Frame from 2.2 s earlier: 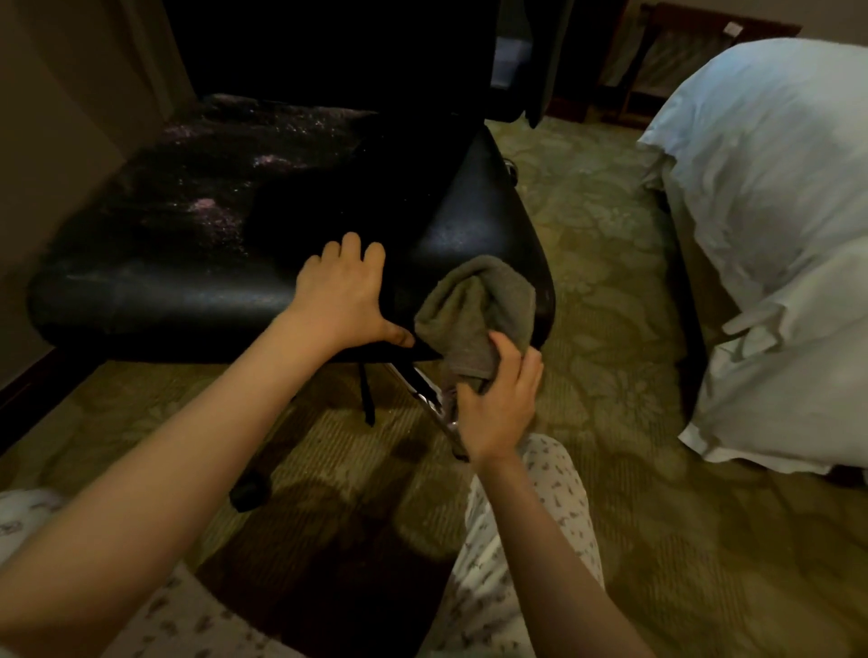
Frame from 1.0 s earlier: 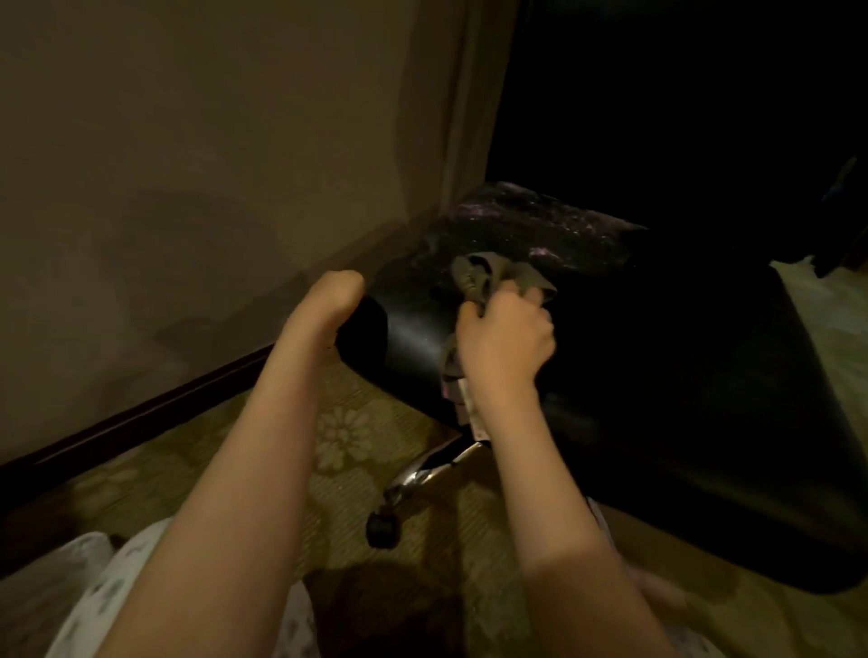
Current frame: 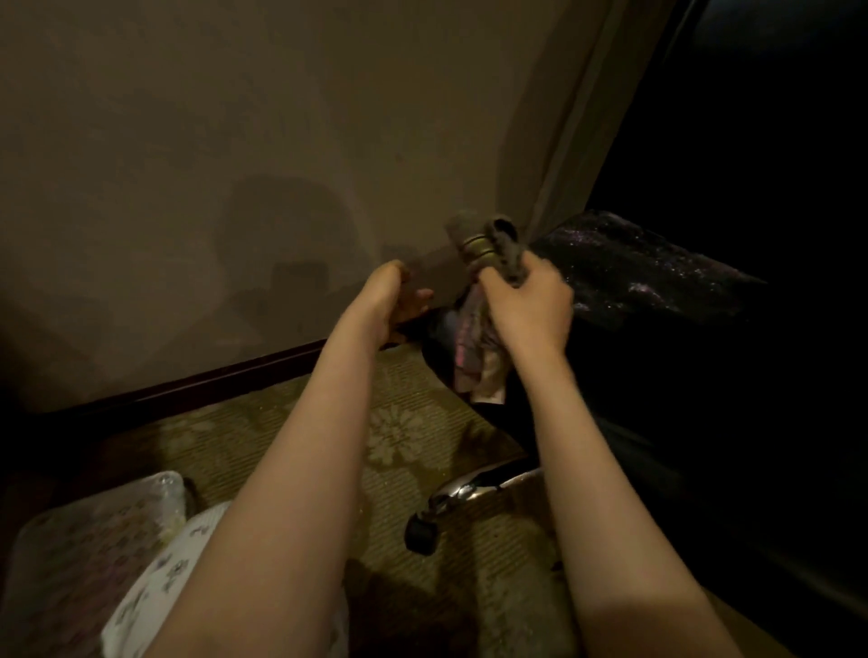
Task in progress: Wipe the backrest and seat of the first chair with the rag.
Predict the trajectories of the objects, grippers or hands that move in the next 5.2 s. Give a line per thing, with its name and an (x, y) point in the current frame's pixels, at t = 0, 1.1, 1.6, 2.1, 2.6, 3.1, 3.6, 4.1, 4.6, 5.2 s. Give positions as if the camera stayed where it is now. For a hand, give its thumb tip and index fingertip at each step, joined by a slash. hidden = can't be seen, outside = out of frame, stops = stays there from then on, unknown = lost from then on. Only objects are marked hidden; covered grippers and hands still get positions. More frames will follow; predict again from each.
grey striped rag: (484, 292) (507, 320) (506, 393) (660, 334) (578, 297) (534, 227) (461, 253) (497, 283) (499, 249) (793, 311)
left hand: (410, 276)/(428, 280) (496, 322)/(488, 299) (504, 340)/(512, 341) (481, 280)/(486, 273) (462, 244)/(479, 263) (464, 247)/(477, 248) (441, 240)/(449, 242) (447, 235)/(454, 233) (452, 204)/(454, 206) (594, 264)/(602, 258)
right hand: (487, 262)/(500, 262) (510, 390)/(513, 345) (521, 474)/(519, 411) (668, 327)/(692, 304) (588, 270)/(607, 276) (526, 187)/(543, 196) (436, 212)/(463, 228) (489, 242)/(515, 248) (496, 207)/(506, 217) (786, 261)/(820, 241)

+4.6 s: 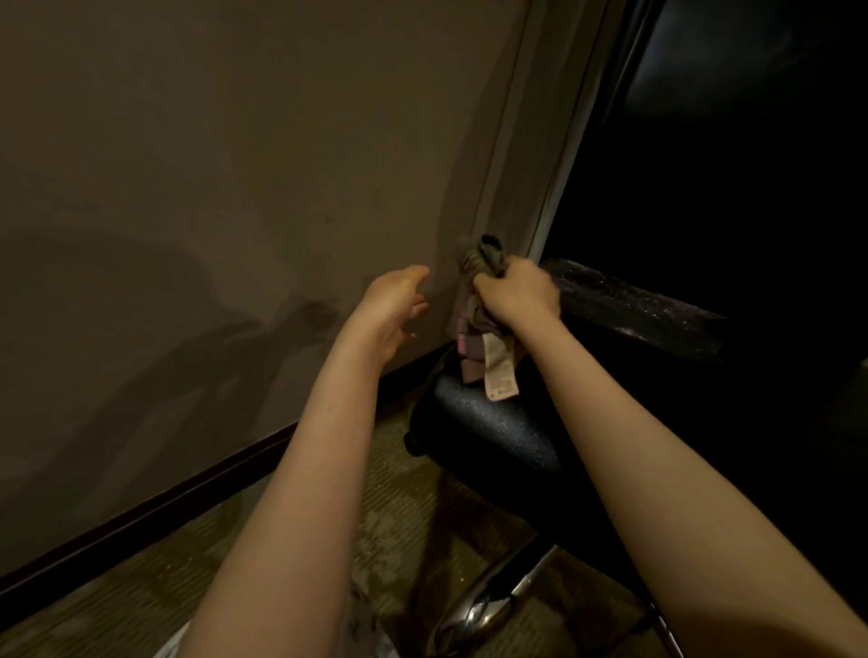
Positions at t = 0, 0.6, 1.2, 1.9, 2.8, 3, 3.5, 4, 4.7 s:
grey striped rag: (483, 315) (785, 342) (606, 313) (647, 321) (695, 300) (755, 329) (689, 297) (659, 300) (566, 291)
left hand: (426, 272)/(421, 272) (588, 319)/(595, 312) (579, 345)/(567, 329) (617, 307)/(616, 310) (659, 361)/(659, 335) (661, 359)/(667, 336) (662, 358)/(668, 330) (660, 357)/(668, 326) (508, 314)/(499, 306)
right hand: (475, 269)/(482, 278) (770, 296)/(785, 273) (599, 281)/(608, 272) (639, 289)/(645, 284) (687, 274)/(696, 267) (748, 302)/(758, 307) (690, 274)/(693, 270) (654, 270)/(663, 265) (564, 260)/(569, 263)

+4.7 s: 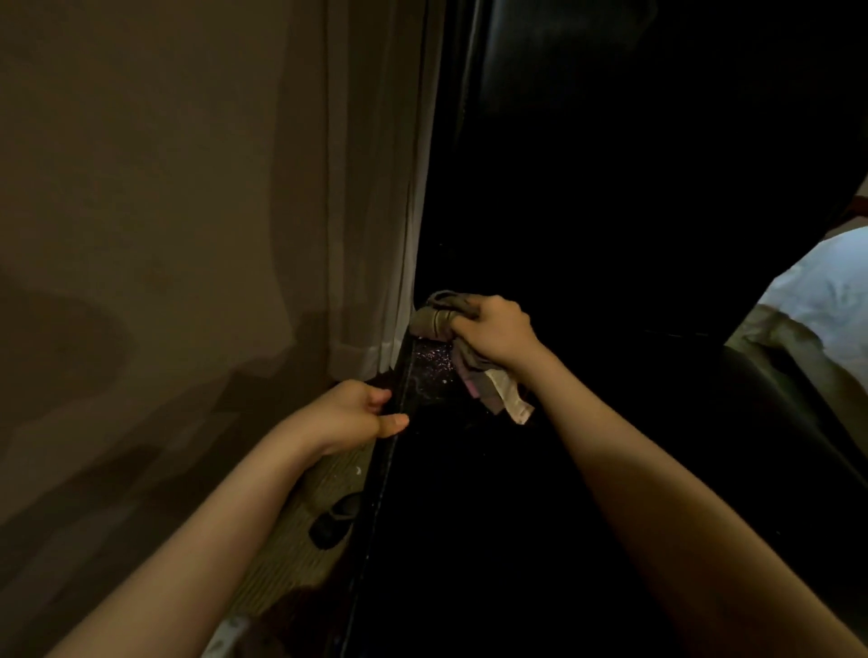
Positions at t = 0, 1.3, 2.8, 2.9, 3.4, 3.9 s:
grey striped rag: (465, 350) (453, 351) (468, 386) (445, 390) (420, 302) (442, 383)
left hand: (405, 424)/(389, 394) (411, 417)/(400, 391) (390, 408)/(387, 386) (375, 406)/(386, 391) (327, 386)/(336, 356) (384, 363)/(404, 331)
right hand: (455, 315)/(460, 310) (427, 339)/(435, 344) (443, 350)/(460, 352) (419, 345)/(440, 350) (403, 319)/(427, 303) (412, 372)/(423, 372)

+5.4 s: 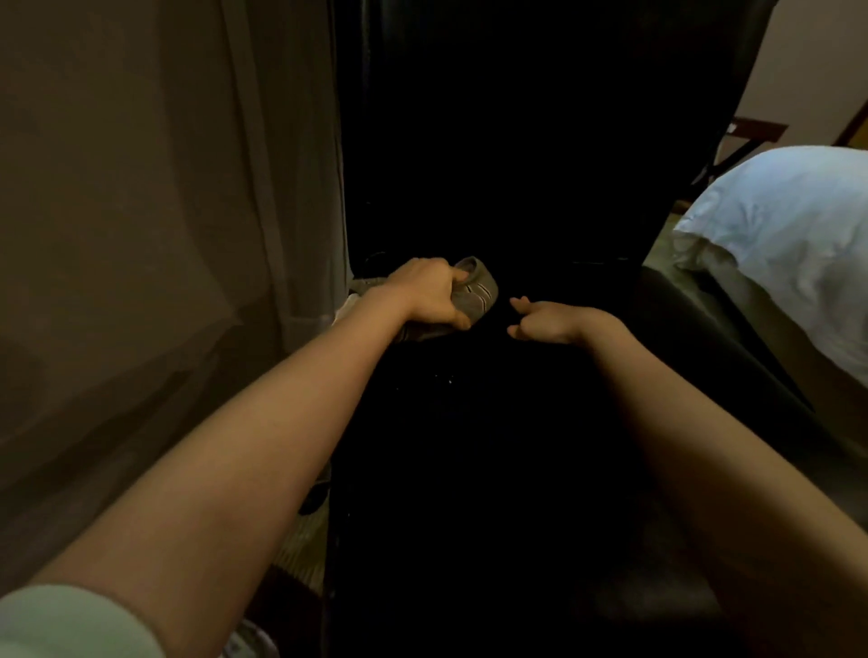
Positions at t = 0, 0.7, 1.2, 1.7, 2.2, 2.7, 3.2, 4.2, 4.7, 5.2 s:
grey striped rag: (454, 296) (475, 315) (534, 345) (343, 377) (574, 401) (291, 345) (401, 317) (382, 341) (360, 402) (250, 465)
left hand: (467, 321)/(470, 266) (462, 328)/(497, 277) (549, 356)/(556, 316) (365, 395)/(356, 345) (634, 407)/(614, 368) (369, 332)/(337, 312) (443, 306)/(428, 293) (427, 336)/(409, 314) (402, 380)/(384, 349) (308, 421)/(279, 373)
right hand: (507, 326)/(513, 294) (501, 332)/(505, 306) (606, 388)/(606, 349) (606, 384)/(599, 352) (608, 383)/(603, 366) (614, 381)/(607, 347) (441, 366)/(478, 301) (443, 361)/(474, 313) (431, 377)/(465, 311) (410, 365)/(427, 269)

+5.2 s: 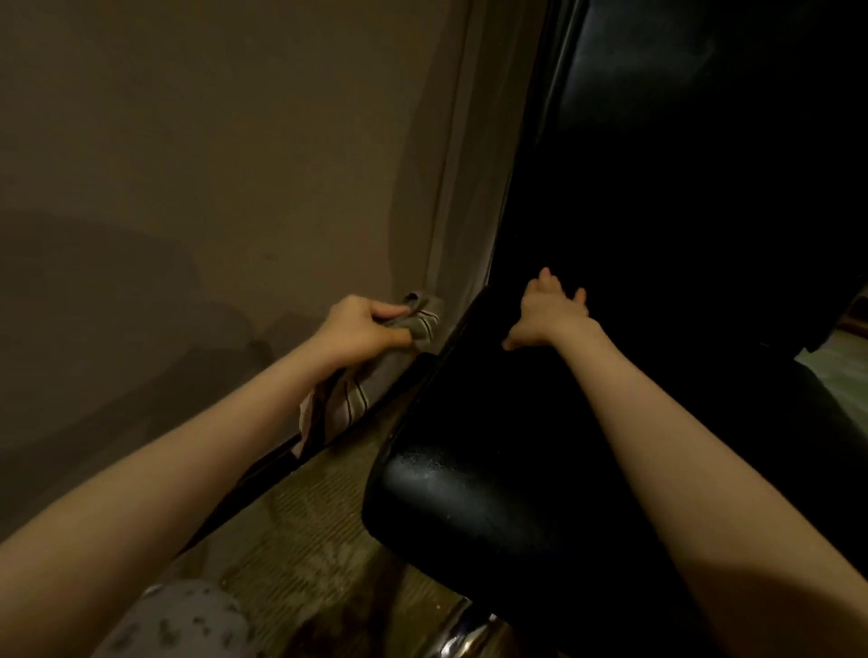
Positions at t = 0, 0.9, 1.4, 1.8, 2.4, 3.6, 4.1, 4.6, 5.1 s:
grey striped rag: (373, 355) (422, 360) (381, 437) (423, 366) (471, 296) (500, 371) (500, 375) (460, 349) (485, 326)
left hand: (416, 339)/(409, 309) (443, 343)/(443, 314) (407, 438)/(409, 389) (439, 348)/(434, 326) (489, 280)/(484, 270) (531, 398)/(550, 394) (512, 403)/(504, 348) (451, 367)/(393, 342) (485, 502)/(480, 510)
right hand: (499, 345)/(536, 281) (462, 351)/(502, 331) (459, 357)/(495, 335) (463, 358)/(494, 328) (469, 349)/(500, 323) (558, 365)/(559, 327) (509, 408)/(497, 312) (492, 361)/(473, 320) (500, 359)/(488, 331)

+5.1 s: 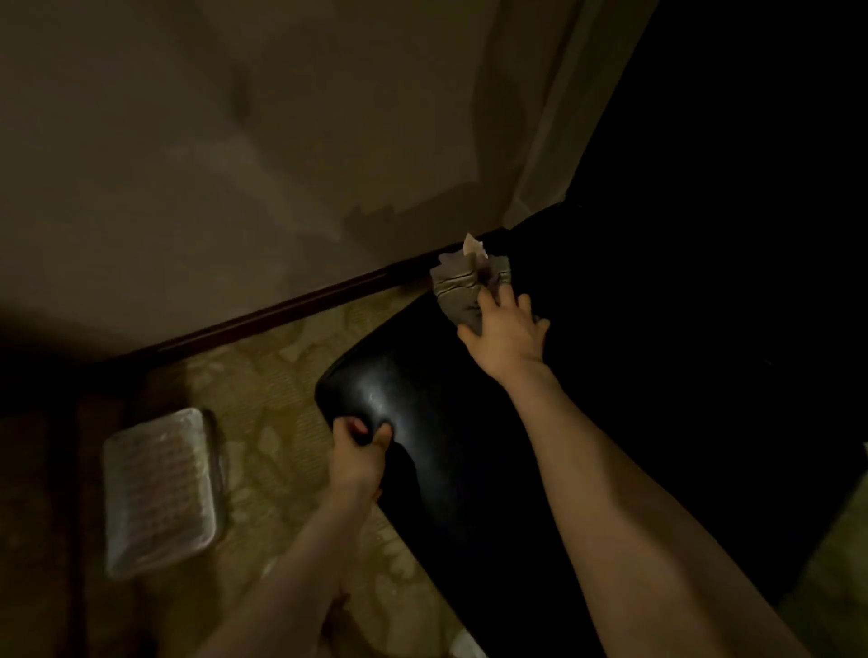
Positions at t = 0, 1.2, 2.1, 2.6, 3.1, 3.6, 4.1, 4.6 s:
grey striped rag: (469, 285) (677, 300) (455, 350) (540, 475) outside (801, 560) (779, 548) outside
left hand: (383, 425)/(370, 431) (512, 500)/(497, 493) (483, 495)/(442, 466) (493, 524)/(452, 484) outside/(656, 632) (823, 622)/(767, 531) (798, 593)/(760, 553) outside
right hand: (460, 325)/(478, 288) (676, 325)/(682, 293) (486, 380)/(450, 351) (570, 496)/(529, 468) outside/(670, 657) (832, 585)/(774, 528) (809, 576)/(758, 534) outside/(861, 532)

